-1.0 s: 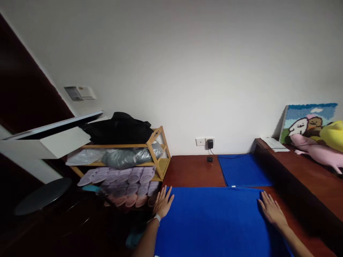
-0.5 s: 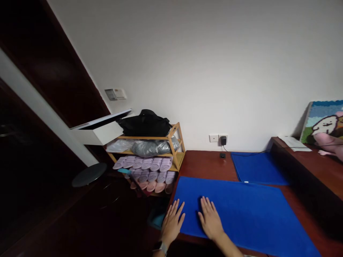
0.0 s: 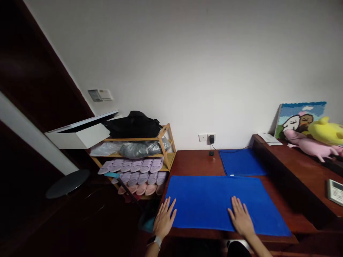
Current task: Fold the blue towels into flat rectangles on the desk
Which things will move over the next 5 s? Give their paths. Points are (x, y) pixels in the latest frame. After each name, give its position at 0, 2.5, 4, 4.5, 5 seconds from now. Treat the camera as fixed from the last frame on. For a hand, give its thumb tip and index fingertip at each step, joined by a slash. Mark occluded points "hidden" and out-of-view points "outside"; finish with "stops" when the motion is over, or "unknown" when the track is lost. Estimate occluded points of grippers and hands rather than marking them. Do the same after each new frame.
blue towel: (220, 202) (223, 197) (175, 203) (169, 203) (224, 217)
right hand: (228, 210)/(230, 199) (261, 177)/(258, 178) (173, 180)/(171, 180) (186, 164)/(188, 165) (235, 155)/(234, 154)

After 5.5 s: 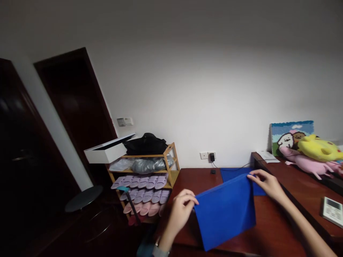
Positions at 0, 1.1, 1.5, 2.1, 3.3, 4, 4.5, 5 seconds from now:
blue towel: (226, 211) (200, 209) (200, 213) (200, 204) stops
left hand: (193, 200)/(198, 205) (177, 231)/(179, 231) (174, 236)/(177, 236) (191, 198)/(191, 193) (216, 200)/(215, 193) (191, 195)/(188, 189) (217, 200)/(216, 192) (190, 196)/(187, 190)
right hand: (250, 176)/(250, 176) (220, 233)/(219, 221) (224, 236)/(224, 223) (219, 203)/(221, 196) (220, 200)/(221, 193) stops

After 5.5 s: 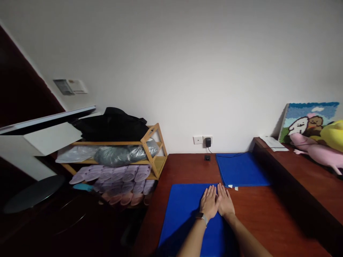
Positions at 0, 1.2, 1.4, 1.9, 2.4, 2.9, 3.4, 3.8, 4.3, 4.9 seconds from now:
left hand: (218, 197)/(217, 187) (218, 195)/(216, 185) (202, 194)/(197, 185) (184, 193)/(179, 184) (211, 195)/(208, 185) (183, 198)/(177, 188) (188, 197)/(183, 186) (214, 206)/(211, 193) (183, 210)/(178, 197) (221, 217)/(220, 203)
right hand: (217, 196)/(217, 187) (217, 196)/(216, 185) (216, 194)/(218, 184) (216, 194)/(218, 185) (217, 194)/(217, 184) (216, 194)/(218, 185) (216, 202)/(218, 192) (217, 203)/(218, 192) (217, 207)/(219, 196) (219, 219)/(218, 204)

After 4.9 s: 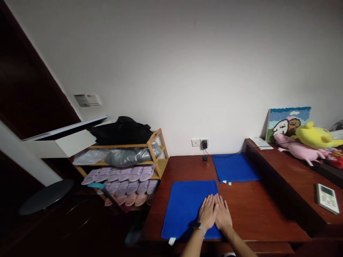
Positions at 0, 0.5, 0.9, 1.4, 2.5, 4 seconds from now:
left hand: (216, 206)/(214, 196) (178, 211)/(174, 200) (180, 211)/(176, 200) (216, 220)/(215, 206) (202, 224)/(201, 208) (168, 230)/(166, 215)
right hand: (214, 208)/(213, 197) (213, 206)/(216, 196) (216, 219)/(218, 207) (217, 221)/(216, 208) (213, 224)/(214, 211) (229, 186)/(229, 179)

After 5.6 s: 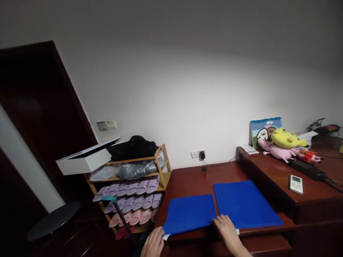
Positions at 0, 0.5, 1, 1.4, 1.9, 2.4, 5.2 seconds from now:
blue towel: (191, 213) (215, 244) (250, 255) (251, 206) (241, 178) (243, 196) (248, 208)
stack of folded blue towels: (244, 203) (244, 203) (244, 203) (244, 203) (244, 203) (244, 203) (260, 227)
left hand: (161, 238)/(164, 232) (174, 215)/(175, 213) (204, 241)/(205, 240) (215, 182)/(215, 182) (222, 190)/(225, 191) (226, 219)/(230, 220) (231, 234)/(228, 235)
right hand: (218, 224)/(212, 224) (242, 205)/(236, 201) (294, 243)/(286, 236) (267, 173)/(264, 173) (273, 186)/(268, 184) (280, 218)/(275, 214) (279, 221)/(282, 226)

